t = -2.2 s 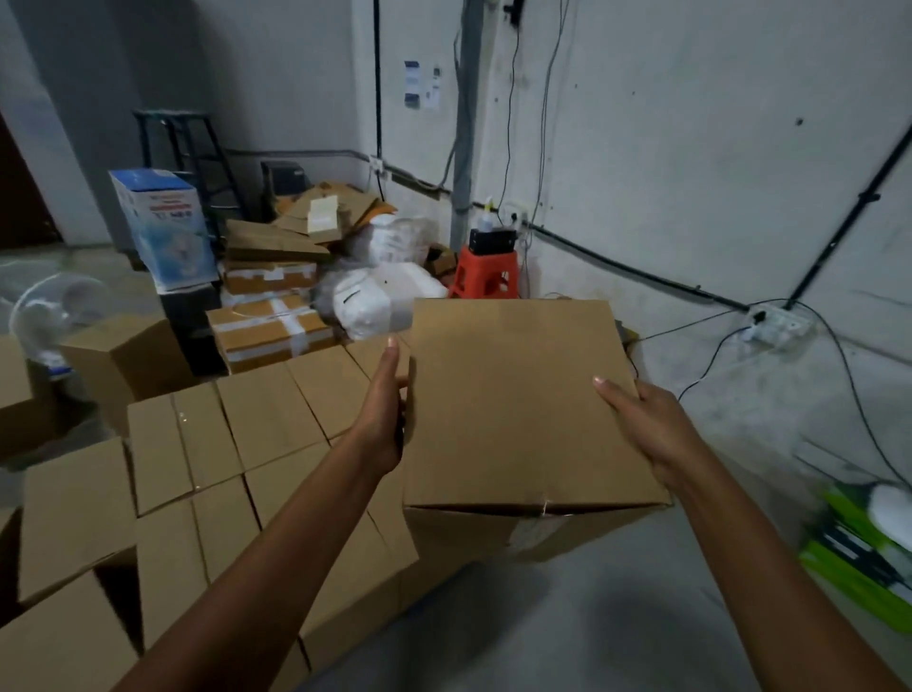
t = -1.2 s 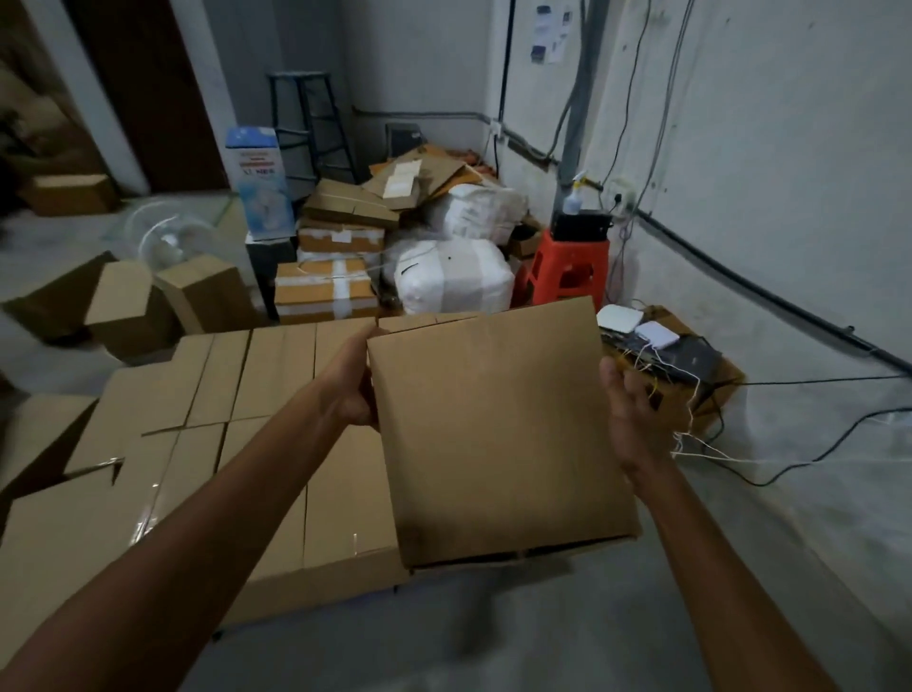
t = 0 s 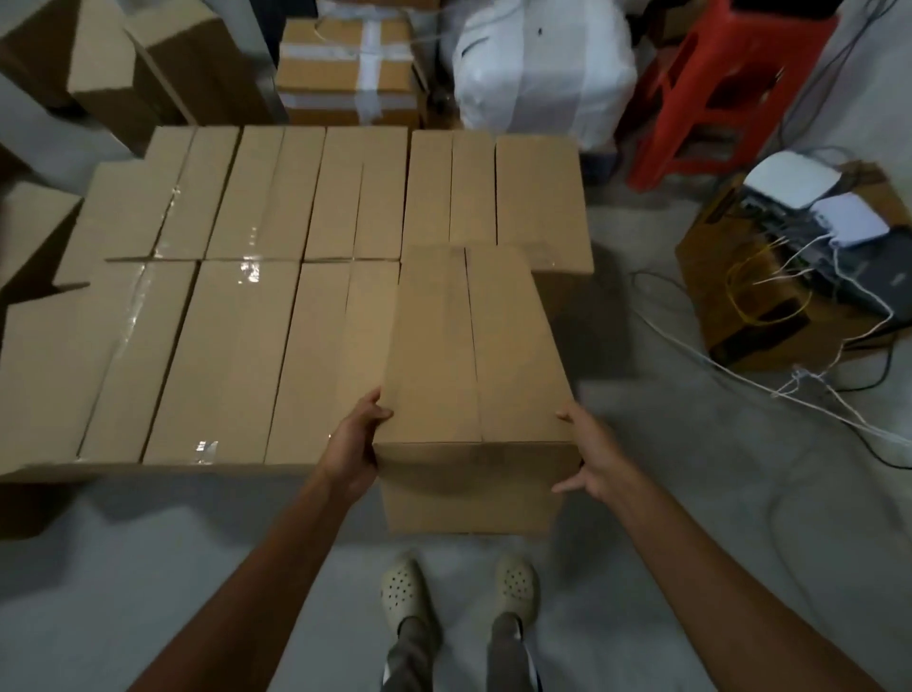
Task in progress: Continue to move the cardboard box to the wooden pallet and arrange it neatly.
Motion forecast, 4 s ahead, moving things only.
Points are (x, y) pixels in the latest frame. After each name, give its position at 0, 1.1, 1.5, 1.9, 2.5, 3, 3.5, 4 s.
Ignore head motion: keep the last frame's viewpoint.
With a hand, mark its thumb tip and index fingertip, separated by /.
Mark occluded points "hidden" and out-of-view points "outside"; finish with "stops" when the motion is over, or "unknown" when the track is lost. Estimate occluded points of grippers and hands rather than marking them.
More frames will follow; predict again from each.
taped brown cardboard box: (473, 385) (452, 379) (451, 363) stops
left hand: (387, 420)/(403, 392) (363, 471)/(388, 485) (362, 456)/(383, 470) (364, 452)/(387, 460) (377, 466)/(373, 455) (389, 462)/(386, 438) (395, 462)/(386, 424) (399, 368)/(362, 321)
right hand: (554, 411)/(548, 414) (500, 471)/(502, 453) (498, 451)/(499, 434) (498, 448)/(495, 432) (450, 461)/(482, 417) (448, 469)/(455, 421) (442, 440)/(457, 403) (454, 375)/(493, 323)

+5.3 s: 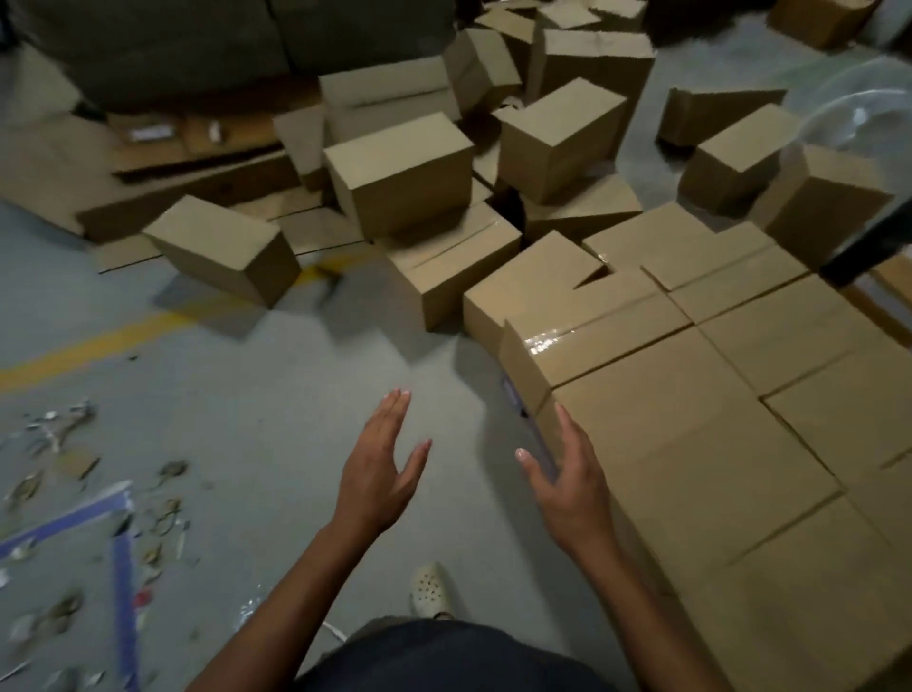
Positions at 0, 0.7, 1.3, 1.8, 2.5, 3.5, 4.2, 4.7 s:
taped brown cardboard box: (402, 174) (402, 174) (402, 174) (402, 174) (402, 174) (377, 135) (386, 87) (417, 108)
left hand: (426, 439)/(407, 393) (345, 226)/(323, 211) (299, 124)/(285, 120) (277, 73)/(275, 72) (330, 96)/(328, 106) (337, 46)/(343, 52) outside outside
right hand: (519, 452)/(558, 402) (403, 230)/(424, 205) (356, 134)/(373, 122) (334, 98)/(354, 94) (372, 138)/(387, 150) (370, 83)/(379, 94) outside outside

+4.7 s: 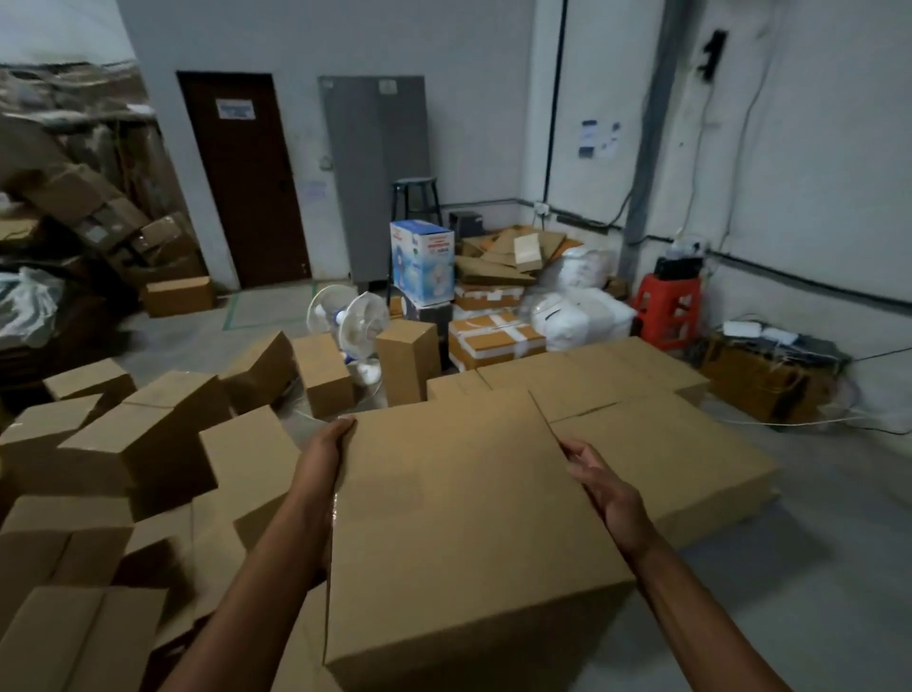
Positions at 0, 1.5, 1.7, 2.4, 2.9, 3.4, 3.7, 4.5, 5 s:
taped brown cardboard box: (463, 535) (828, 370) (876, 378) outside outside outside (872, 372) (789, 423) (756, 434)
left hand: (358, 419)/(373, 432) (811, 268)/(819, 289) (880, 261)/(852, 286) (895, 278)/outside outside (899, 309)/(907, 315) (856, 327)/(857, 333) (813, 439)/(815, 439) (786, 469)/(794, 480)
right hand: (565, 467)/(550, 442) outside outside outside outside outside (901, 331)/(895, 352) (851, 423)/(841, 424) (840, 454)/(822, 449)

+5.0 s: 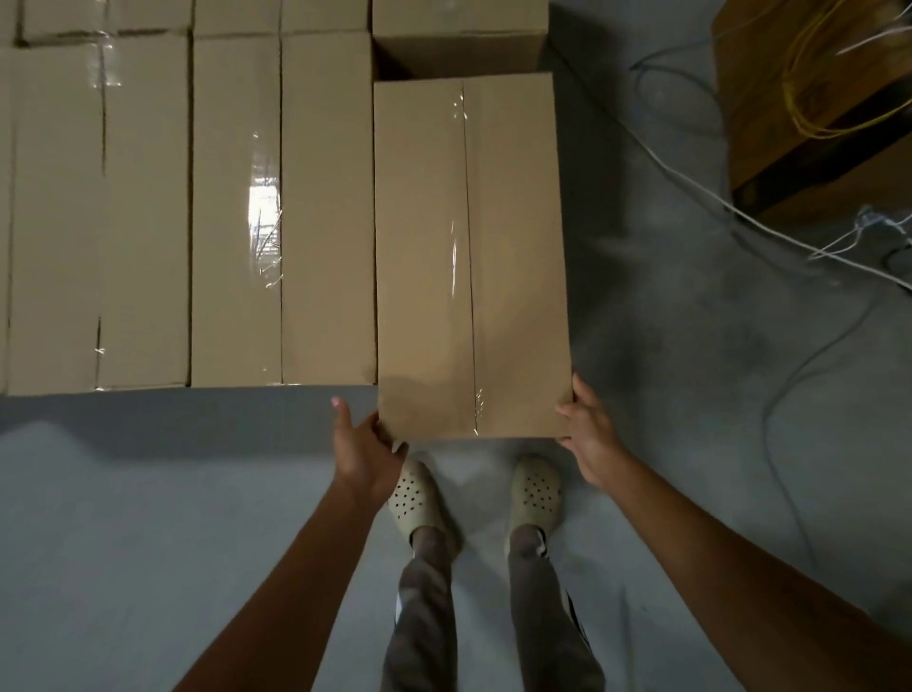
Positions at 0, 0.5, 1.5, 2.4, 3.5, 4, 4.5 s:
taped brown cardboard box: (472, 260) (470, 218) (473, 209) (471, 210) (467, 229) stops
left hand: (339, 403)/(397, 408) (328, 362)/(387, 361) (364, 347)/(386, 357) (415, 369)/(393, 334) (392, 224)/(336, 111) unknown
right hand: (560, 411)/(560, 370) (551, 364)/(543, 330) (505, 365)/(562, 325) (498, 363)/(577, 316) (462, 251)/(598, 86) unknown

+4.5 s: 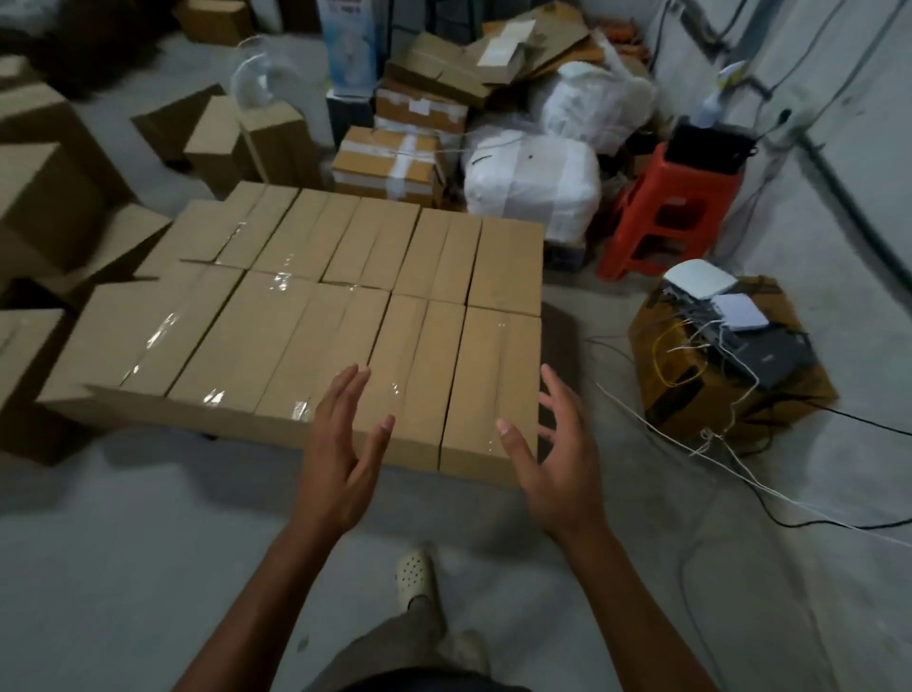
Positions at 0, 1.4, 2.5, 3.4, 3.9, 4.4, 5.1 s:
taped brown cardboard box: hidden (21, 382) (21, 382) (21, 382) (12, 374) outside outside
left hand: (385, 416)/(368, 366) outside outside outside outside outside outside
right hand: (503, 419)/(546, 363) outside outside outside outside outside outside

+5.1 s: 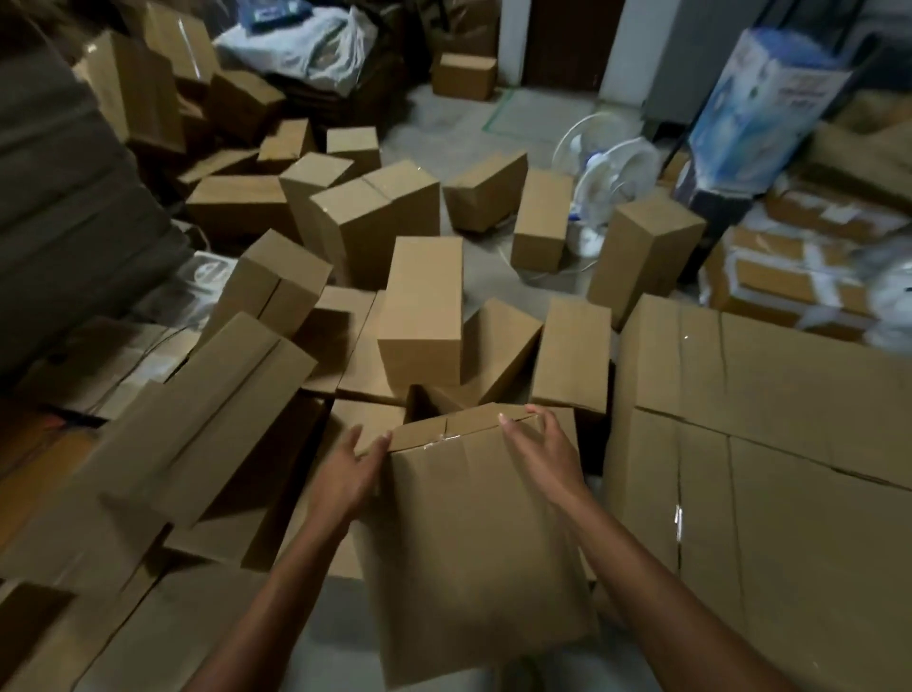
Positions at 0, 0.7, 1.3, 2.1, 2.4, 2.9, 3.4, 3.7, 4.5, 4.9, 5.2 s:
taped brown cardboard box: (470, 539) (537, 526) (702, 511) (789, 345) (769, 318) (715, 320) (703, 336) (704, 340) (701, 338) (703, 339) (715, 333)
left hand: (389, 431)/(361, 423) (445, 379)/(459, 386) (773, 378)/(765, 345) (821, 298)/(804, 308) (782, 272)/(767, 274) (710, 322)/(701, 315) (701, 340)/(685, 333) (697, 344)/(688, 335) (696, 343)/(689, 335) (697, 343)/(686, 337) (736, 318)/(714, 305)
right hand: (501, 412)/(525, 400) (655, 425)/(690, 428) outside outside outside (796, 347)/(801, 346) (771, 370)/(786, 367) (773, 376)/(787, 372) (773, 373)/(794, 363) (776, 373)/(795, 366) (789, 348)/(809, 340)

